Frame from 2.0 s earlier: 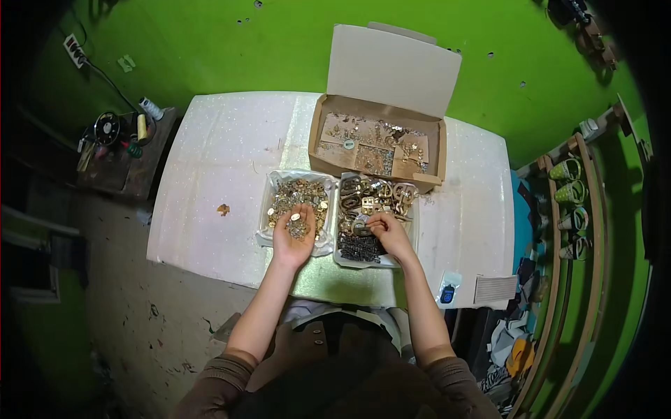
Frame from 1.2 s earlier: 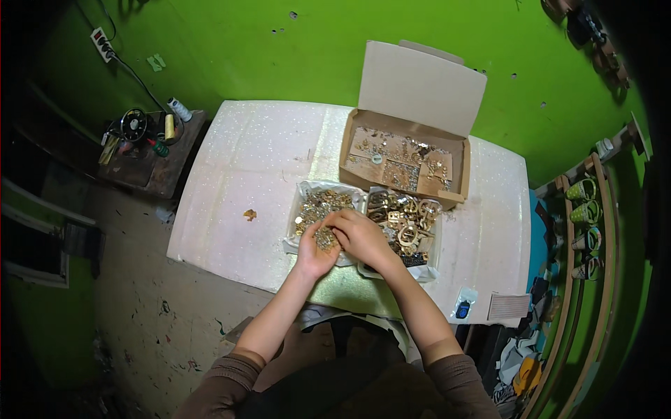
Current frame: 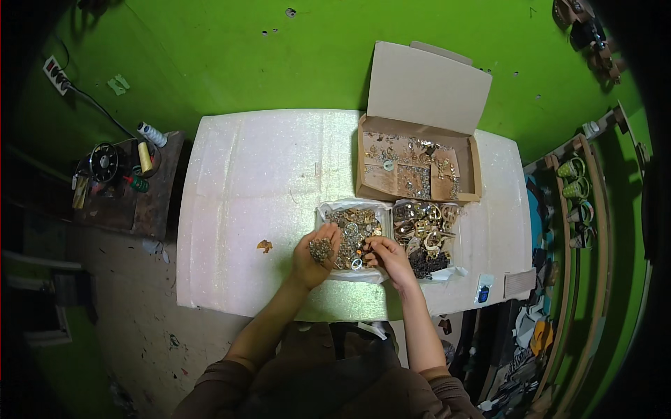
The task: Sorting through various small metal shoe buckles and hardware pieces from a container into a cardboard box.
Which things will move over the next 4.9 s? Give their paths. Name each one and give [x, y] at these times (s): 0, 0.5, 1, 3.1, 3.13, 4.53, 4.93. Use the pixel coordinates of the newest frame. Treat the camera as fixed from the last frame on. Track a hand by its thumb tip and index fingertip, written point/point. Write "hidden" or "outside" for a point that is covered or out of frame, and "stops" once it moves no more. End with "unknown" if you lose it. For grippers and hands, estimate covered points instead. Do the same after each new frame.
handful of small gold and silver hardware pieces: [320, 249] [319, 243] [332, 247] [342, 261] [343, 262] [320, 245] [329, 244]
left hand: [315, 234]/[330, 224] [313, 225]/[327, 217] [328, 228]/[345, 221] [331, 248]/[341, 235] [332, 249]/[341, 237] [316, 230]/[331, 221] [325, 227]/[343, 221]
right hand: [373, 242]/[366, 242] [367, 237]/[367, 233] [348, 251]/[349, 241] [374, 246]/[371, 240] [372, 249]/[369, 242] [355, 244]/[356, 235] [339, 253]/[343, 234]

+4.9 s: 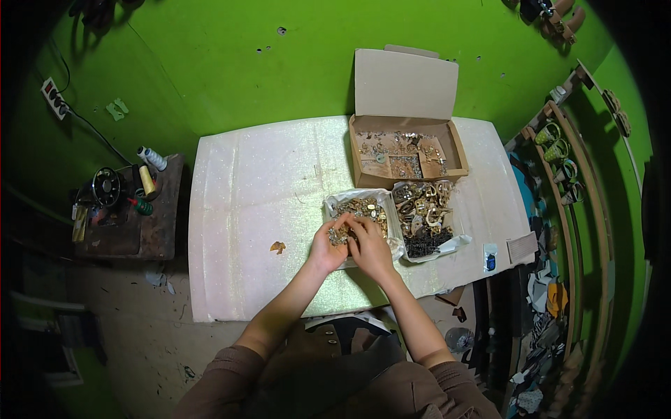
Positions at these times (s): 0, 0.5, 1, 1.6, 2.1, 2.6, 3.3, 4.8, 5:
handful of small gold and silver hardware pieces: [339, 236] [342, 234] [352, 231] [345, 232] [358, 228] hidden hidden hidden hidden
left hand: [333, 221]/[349, 212] [335, 220]/[348, 210] [345, 218]/[357, 207] [334, 221]/[345, 211] [347, 214]/[358, 206] [351, 216]/[350, 207] [328, 207]/[341, 204] [346, 263]/[337, 261] [341, 248]/[337, 245]
right hand: [351, 239]/[351, 221] [367, 228]/[366, 223] [364, 233]/[362, 222] [376, 223]/[366, 218] [368, 220]/[357, 222] [367, 220]/[358, 212] [380, 216]/[373, 204] [378, 248]/[378, 246] [363, 231]/[358, 223]

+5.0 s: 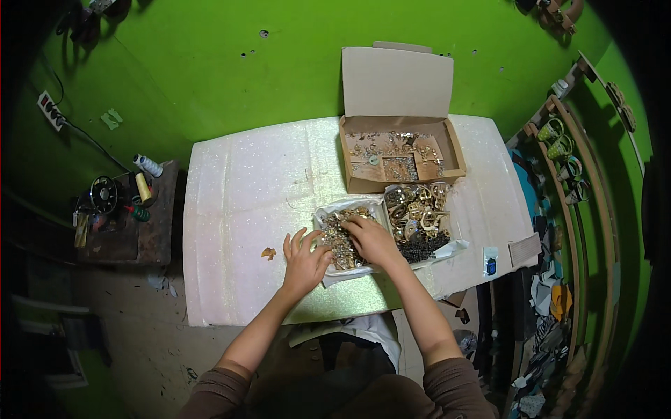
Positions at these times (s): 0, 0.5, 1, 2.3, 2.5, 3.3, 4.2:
left hand: [331, 255]/[328, 252] [317, 227]/[317, 220] [301, 222]/[301, 212] [329, 233]/[327, 223] [325, 238]/[324, 223] [337, 280]/[333, 278] [397, 278]/[391, 271]
right hand: [354, 237]/[349, 228] [354, 239]/[348, 231] [320, 197]/[318, 195] [364, 243]/[361, 240] [374, 245]/[372, 240] [374, 280]/[371, 273] [419, 278]/[419, 276]

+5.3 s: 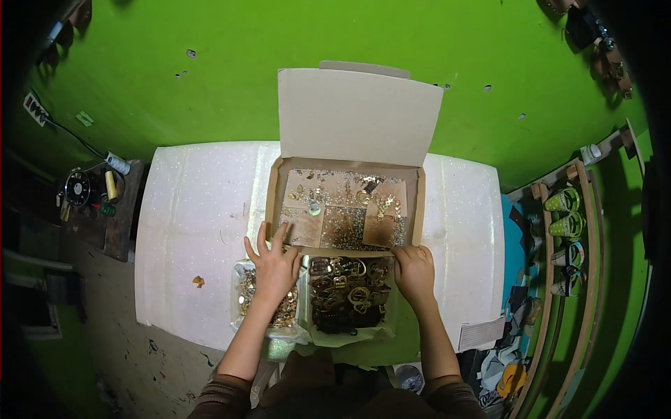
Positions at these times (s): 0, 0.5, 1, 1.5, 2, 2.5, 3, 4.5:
left hand: [299, 257]/[297, 253] [333, 221]/[338, 210] [363, 238]/[369, 234] [383, 248]/[383, 237] [371, 249]/[381, 247] [352, 235]/[364, 234] [333, 225]/[343, 218] [342, 202]/[352, 202]
right hand: [403, 257]/[396, 248] [358, 228]/[352, 224] [392, 231]/[390, 229] [395, 232]/[388, 227] [394, 230]/[389, 228] [390, 228]/[386, 223] [360, 246]/[346, 237] [356, 214]/[341, 210]

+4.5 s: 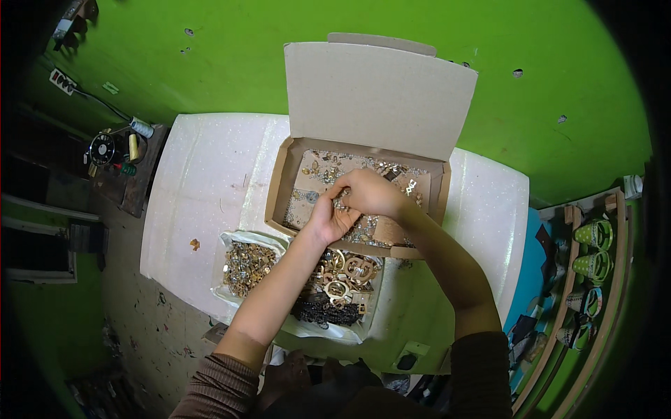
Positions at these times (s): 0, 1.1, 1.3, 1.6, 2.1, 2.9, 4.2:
handful of small silver metal studs: [341, 202] [316, 205] [321, 206] [314, 200] [305, 199] [310, 200] [320, 213]
left hand: [342, 185]/[354, 187] [316, 188]/[329, 188] [317, 191]/[331, 191] [311, 185]/[326, 181] [300, 185]/[313, 179] [304, 185]/[317, 181] [320, 198]/[330, 197]
right hand: [349, 200]/[334, 194] [354, 219]/[351, 215] [343, 195]/[335, 193] [353, 183]/[338, 175] [357, 235]/[346, 230] [361, 238]/[355, 238] [367, 238]/[351, 234]

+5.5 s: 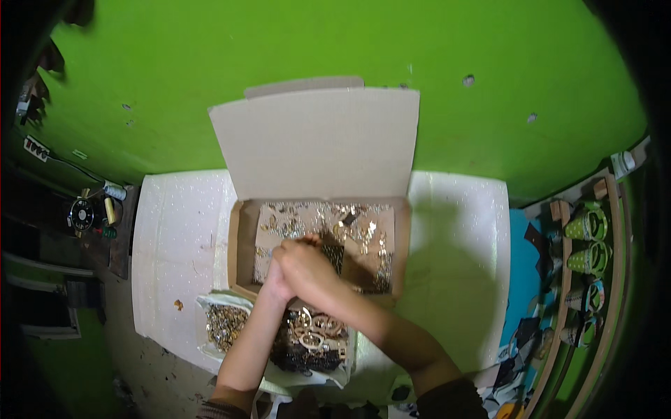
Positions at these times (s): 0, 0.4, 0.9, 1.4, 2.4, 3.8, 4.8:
handful of small silver metal studs: hidden [308, 282] [200, 325] [178, 321] [210, 329] [230, 339] [215, 334]
left hand: [290, 246]/[306, 242] [301, 261]/[314, 261] [194, 313]/[201, 309] [172, 309]/[178, 304] [204, 317]/[216, 313] [220, 327]/[236, 317] [208, 322]/[225, 317]
right hand: [287, 262]/[284, 257] [318, 267]/[312, 259] [300, 310]/[296, 303] [251, 326]/[247, 319] [233, 341]/[232, 328] [229, 354]/[231, 352] [232, 341]/[234, 330]

